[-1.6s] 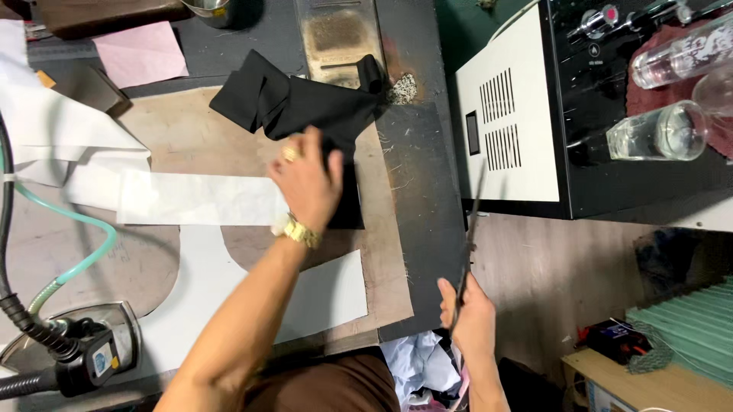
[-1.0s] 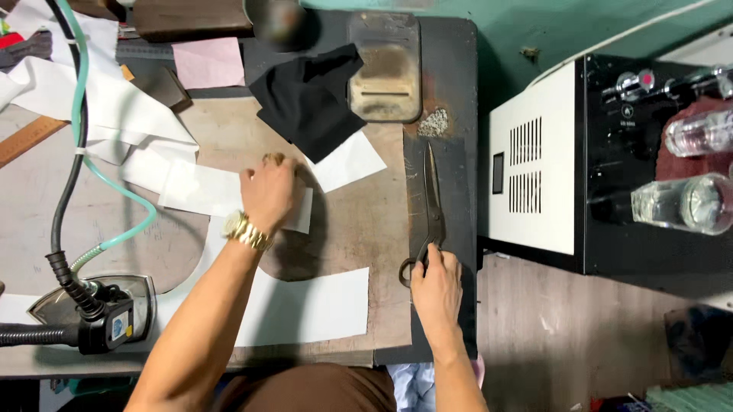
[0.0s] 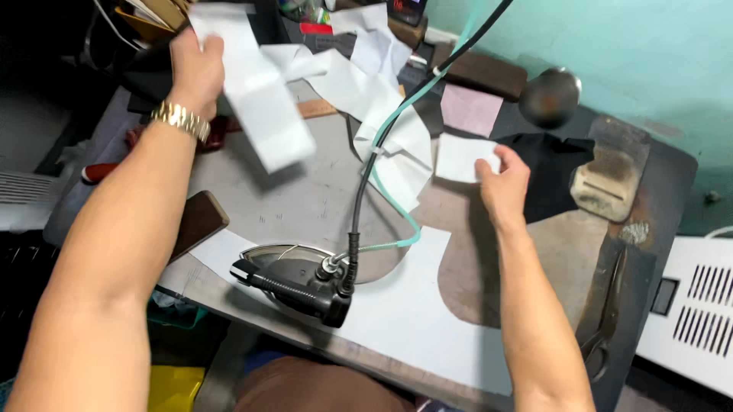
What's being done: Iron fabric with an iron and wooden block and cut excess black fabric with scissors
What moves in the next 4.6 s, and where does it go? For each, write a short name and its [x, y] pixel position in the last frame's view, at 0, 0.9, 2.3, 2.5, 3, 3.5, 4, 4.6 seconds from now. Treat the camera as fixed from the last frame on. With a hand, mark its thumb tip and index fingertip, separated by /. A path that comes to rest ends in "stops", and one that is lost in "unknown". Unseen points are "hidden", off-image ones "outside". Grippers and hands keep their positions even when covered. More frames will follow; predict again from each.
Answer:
steam iron with black handle: [295, 280] [351, 261] [298, 302] [316, 306] [292, 306] [300, 307] [294, 309] [292, 307]
dark wooden pressing block: [197, 223] [264, 293] [186, 235] [184, 235] [177, 234] [168, 235] [169, 237] [85, 193]
long white interfacing strip: [254, 92] hidden hidden hidden hidden hidden [210, 38] [210, 38]
small white interfacing rectangle: [466, 159] [481, 164] stops
left hand: [215, 40]/[223, 43] [275, 315]/[283, 294] [191, 256]/[183, 234] [191, 254]/[182, 234] [186, 256]/[179, 234] [183, 256]/[175, 234] [181, 261]/[172, 236] [157, 67]/[130, 33]
right hand: [480, 162]/[490, 149] [324, 258]/[354, 261] [240, 320]/[278, 316] [269, 323]/[305, 323] [235, 326]/[267, 318] [246, 328]/[280, 322] [239, 333]/[272, 309] [251, 319]/[277, 302]

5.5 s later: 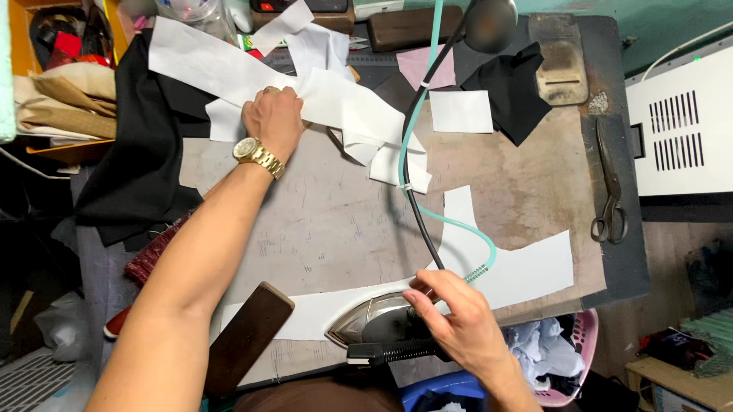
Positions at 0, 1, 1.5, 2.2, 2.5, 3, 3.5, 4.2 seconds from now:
large black fabric piece: [135, 143] [135, 143] [135, 143] [135, 143] [135, 143] [151, 128] [122, 128] [206, 56]
long white interfacing strip: [223, 66] [271, 242] [285, 234] [294, 237] [295, 239] [301, 239] stops
large crumpled white interfacing sheet: [378, 132] [378, 132] [378, 132] [378, 132] [378, 132] [320, 133] [340, 104] [368, 138]
red bristle hand brush: [149, 261] [149, 261] [161, 258] [128, 283] stops
left hand: [297, 100]/[290, 111] [236, 292]/[194, 272] [157, 292]/[119, 278] [293, 248]/[299, 250] [290, 257]/[299, 256] [138, 189]/[126, 182] [15, 57]/[31, 80] outside
right hand: [409, 296]/[414, 281] [300, 234]/[299, 217] [351, 220]/[342, 212] [361, 208]/[362, 198] [357, 219]/[356, 211] [344, 123]/[334, 109] [340, 82]/[336, 78] [336, 53]/[344, 45]

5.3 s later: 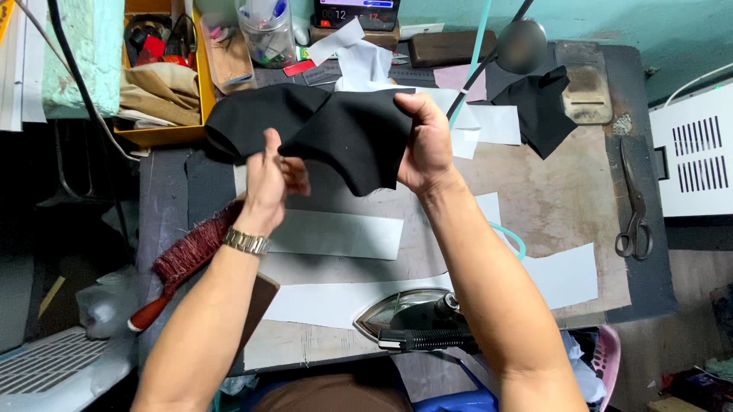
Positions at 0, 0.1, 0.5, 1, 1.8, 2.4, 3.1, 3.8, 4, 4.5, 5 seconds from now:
large black fabric piece: [321, 128] [327, 127] [338, 132] [303, 77] [347, 151] [350, 152] [351, 153] [354, 151] stops
left hand: [267, 126]/[306, 163] [274, 144]/[337, 170] [326, 147]/[323, 114] [332, 32]/[326, 27] [333, 214]/[320, 211] [330, 210]/[315, 218] [333, 209]/[317, 217] [325, 206]/[314, 206] [328, 206]/[329, 202] [333, 183]/[334, 178] [351, 214]/[360, 195]
right hand: [398, 100]/[383, 105] [406, 103]/[387, 104] [397, 132]/[389, 128] unknown

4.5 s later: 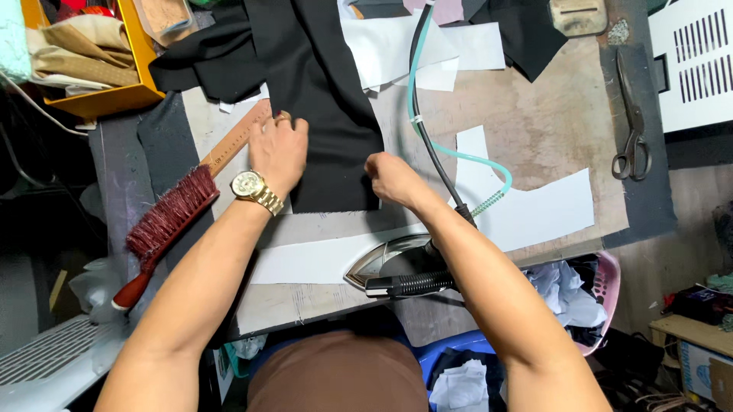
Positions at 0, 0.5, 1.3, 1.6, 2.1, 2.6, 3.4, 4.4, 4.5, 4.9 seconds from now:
large metal tailor's scissors: [633, 120] [633, 120] [633, 120] [633, 120] [633, 120] [633, 120] [623, 151] [384, 289] [382, 295] [373, 264]
steam iron with black handle: [403, 269] [403, 269] [437, 294] [526, 268] [452, 243] [470, 246] [476, 245] stops
dark wooden pressing block: [243, 280] [243, 280] [352, 260] [431, 293] [360, 280] [354, 277] [334, 274] [306, 291] stops
large black fabric piece: [315, 103] [317, 103] [329, 134] stops
left hand: [299, 138]/[300, 133] [323, 170]/[330, 147] [357, 281]/[357, 254] [428, 304]/[430, 280] [358, 287]/[342, 271] [358, 285]/[342, 270] [345, 295]/[336, 271] [319, 142]/[320, 142] [320, 136]/[322, 136] [324, 132]/[322, 131]
right hand: [375, 178]/[369, 177] [443, 233]/[430, 224] [435, 337]/[456, 305] [527, 283]/[545, 267] [447, 280]/[462, 254] [468, 281]/[481, 254] [624, 183]/[631, 170] [377, 327]/[376, 334] [381, 329]/[371, 333] [359, 294]/[356, 296]

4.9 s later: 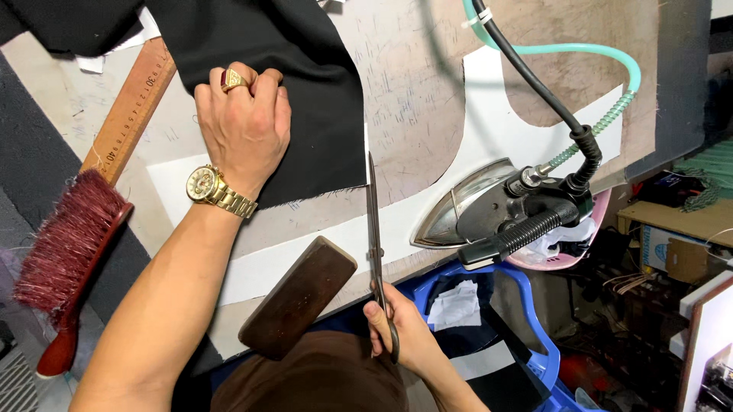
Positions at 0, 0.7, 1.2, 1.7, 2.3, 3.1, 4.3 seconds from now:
large metal tailor's scissors: [376, 257] [369, 245] [370, 238] [407, 247] [431, 305] [291, 308] [262, 277]
long white interfacing strip: [167, 185] [167, 185] [167, 185] [167, 185] [167, 185] [167, 185] [203, 186]
left hand: [275, 88]/[272, 85] [276, 87]/[271, 86] [275, 86]/[271, 85] [299, 100]/[295, 94] [374, 331]/[377, 319] [160, 216]/[171, 202] [169, 209]/[181, 192]
right hand: [365, 304]/[359, 297] [348, 295]/[353, 295] [349, 291]/[356, 282] [376, 295]/[378, 284] [415, 379]/[410, 334] [315, 349]/[305, 347] [266, 336]/[276, 326]

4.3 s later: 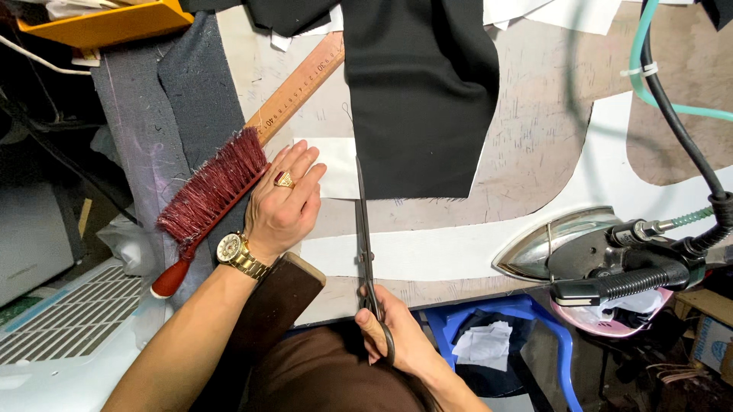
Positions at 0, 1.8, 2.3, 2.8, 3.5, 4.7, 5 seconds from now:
large metal tailor's scissors: [365, 259] hidden hidden outside outside outside outside
dark wooden pressing block: [275, 303] [275, 303] [275, 303] [275, 303] [275, 303] [266, 280] [397, 264]
left hand: [308, 179]/[323, 167] [173, 201]/[172, 196] [211, 218]/[213, 217] [134, 221]/[144, 219] [388, 114]/[334, 101] [285, 302]/[252, 284] [405, 288]/[389, 268]

